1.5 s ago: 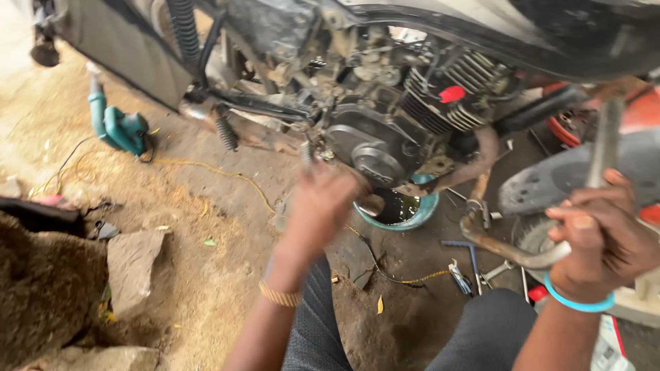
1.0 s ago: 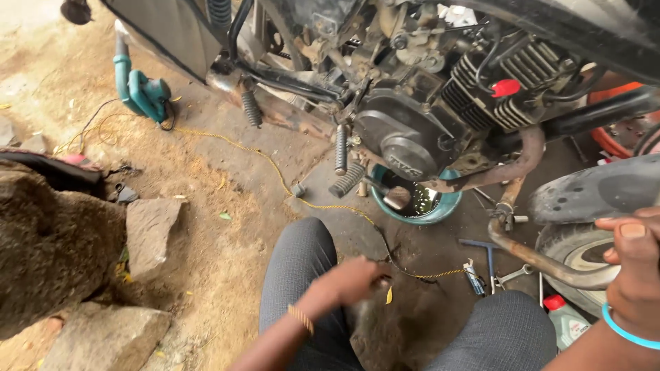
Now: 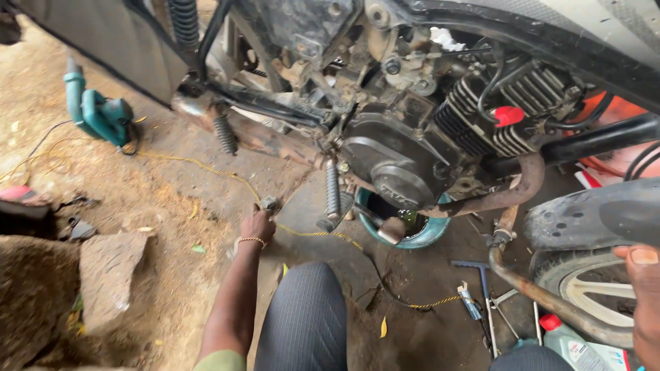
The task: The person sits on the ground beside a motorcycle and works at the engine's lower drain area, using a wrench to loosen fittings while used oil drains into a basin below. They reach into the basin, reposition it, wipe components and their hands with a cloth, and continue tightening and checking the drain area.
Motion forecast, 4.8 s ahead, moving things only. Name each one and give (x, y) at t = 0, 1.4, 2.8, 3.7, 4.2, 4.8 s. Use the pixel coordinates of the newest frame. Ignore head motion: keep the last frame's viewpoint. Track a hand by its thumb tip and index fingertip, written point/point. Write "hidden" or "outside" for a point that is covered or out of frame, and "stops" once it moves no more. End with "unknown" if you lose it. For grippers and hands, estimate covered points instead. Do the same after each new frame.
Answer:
small grey metal part: (270, 204) (305, 248) (427, 313) stops
left hand: (271, 220)/(271, 216) (313, 261)/(304, 230) (359, 309)/(337, 285) (360, 233)/(338, 218) (350, 230)/(333, 224) (359, 209)/(333, 228)
right hand: (639, 259)/(618, 254) (626, 261)/(612, 262) (638, 265)/(637, 266) (631, 271)/(629, 277) (621, 271)/(621, 279) (622, 276)/(614, 284)

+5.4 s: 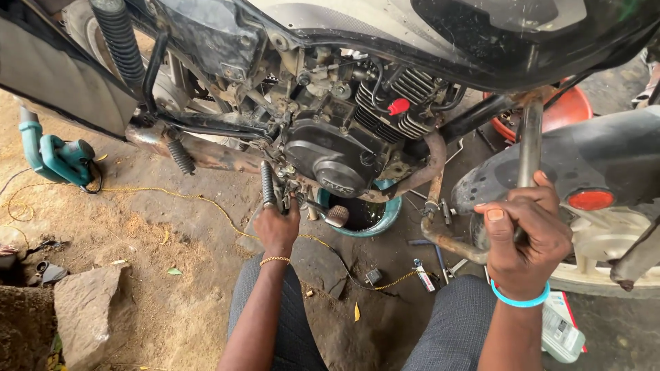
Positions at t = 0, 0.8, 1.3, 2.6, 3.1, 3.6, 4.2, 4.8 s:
yellow twisted power cord: (241, 233) (241, 233) (241, 233) (241, 233) (305, 268) (235, 254) stops
small grey rag: (282, 198) (279, 196) (277, 199) (281, 195) (278, 192) (280, 191) (275, 192) (274, 186)
left hand: (294, 197)/(283, 212) (290, 196)/(281, 207) (288, 197)/(280, 203) (289, 192)/(279, 204) (288, 189)/(279, 200) (290, 191)/(279, 202) (284, 192)/(272, 198) (285, 188)/(274, 193)
right hand: (487, 207)/(482, 210) (489, 209)/(482, 202) (488, 206)/(483, 192) (349, 290)/(356, 274) (349, 269)/(361, 278) (375, 276)/(375, 267) (354, 283)/(354, 264) (387, 245)/(398, 232)

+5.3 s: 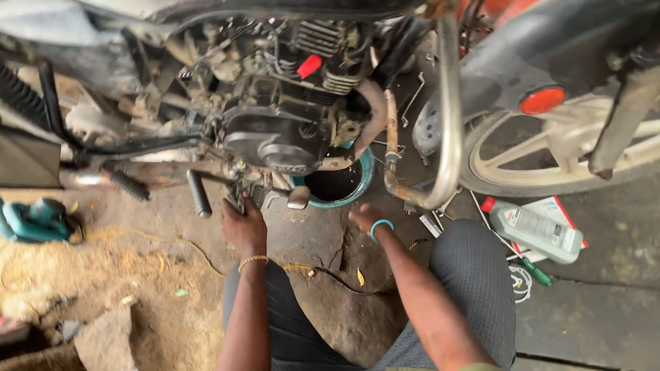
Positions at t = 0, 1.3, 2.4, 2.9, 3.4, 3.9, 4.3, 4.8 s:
teal plastic oil basin: (333, 176) (343, 183) (351, 199) (352, 197) (352, 197) (342, 196) (344, 194) (315, 176)
small grey rag: (237, 196) (241, 195) (231, 194) (229, 195) (233, 193) (228, 192) (228, 189) (228, 186)
left hand: (247, 195)/(238, 205) (247, 193)/(238, 201) (240, 189)/(234, 199) (238, 192)/(228, 202) (240, 196)/(227, 199) (237, 191)/(224, 196) (238, 187)/(228, 197) (237, 185)/(230, 194)
right hand: (349, 218)/(357, 212) (363, 195)/(366, 197) (391, 189)/(393, 186) (363, 207)/(358, 201) (362, 203)/(357, 201) (370, 179)/(377, 168) (383, 194)/(385, 191) (354, 208)/(360, 185)

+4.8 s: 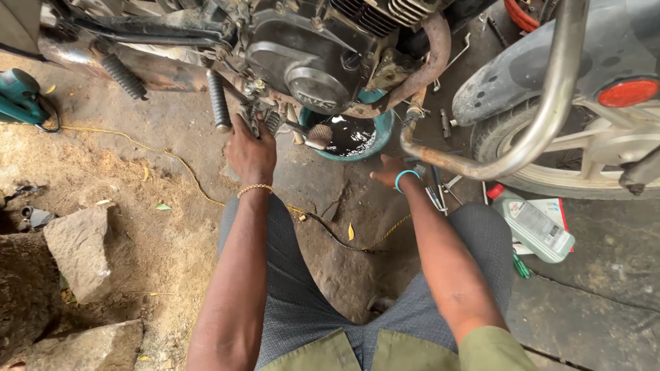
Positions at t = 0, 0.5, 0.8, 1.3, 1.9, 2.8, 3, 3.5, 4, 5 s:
small grey rag: (251, 118) (346, 198) (342, 199) (362, 210) (375, 205) hidden hidden hidden hidden hidden
left hand: (262, 120)/(250, 128) (339, 189)/(335, 196) (339, 180)/(337, 196) (366, 178)/(367, 200) (368, 173)/(376, 195) (258, 117)/(253, 119) (253, 118)/(249, 121) (256, 118)/(252, 120) (260, 113)/(255, 121) (268, 129)/(251, 134)
right hand: (371, 175)/(383, 153) (350, 214)/(352, 174) (356, 218)/(361, 217) (357, 226)/(364, 212) (380, 208)/(377, 196) (482, 121)/(441, 142) (482, 136)/(444, 164) (471, 140)/(442, 163) (466, 141)/(441, 157) (477, 159)/(447, 176)

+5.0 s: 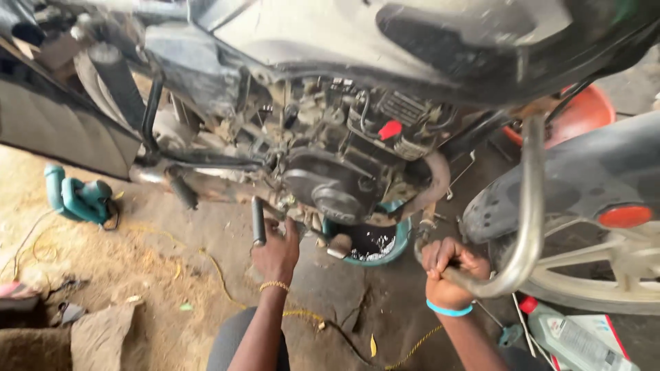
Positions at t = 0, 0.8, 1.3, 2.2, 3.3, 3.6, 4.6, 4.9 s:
left hand: (290, 218)/(275, 221) (289, 224)/(278, 235) (291, 224)/(277, 229) stops
right hand: (473, 255)/(448, 269) (461, 254)/(439, 271) (459, 252)/(437, 272) (459, 250)/(438, 269) (457, 250)/(433, 270) (455, 247)/(430, 267) (453, 243)/(429, 264) (451, 241)/(428, 263)

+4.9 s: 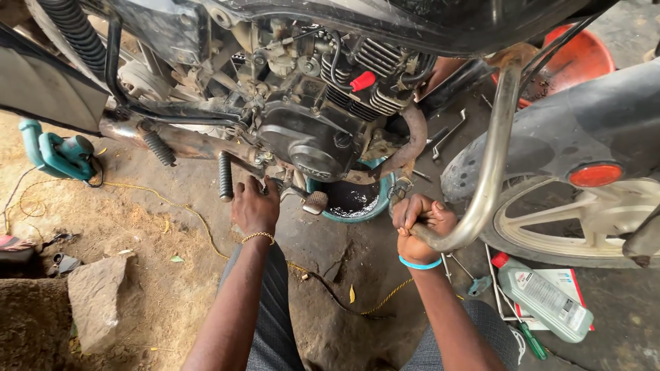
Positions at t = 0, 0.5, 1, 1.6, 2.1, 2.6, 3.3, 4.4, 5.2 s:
right hand: (440, 203)/(415, 225) (440, 201)/(416, 225) (444, 199)/(418, 223) (443, 200)/(417, 224) (443, 199)/(419, 224) (444, 197)/(419, 222) (443, 197)/(419, 221) (450, 203)/(421, 221) (438, 191)/(427, 210)

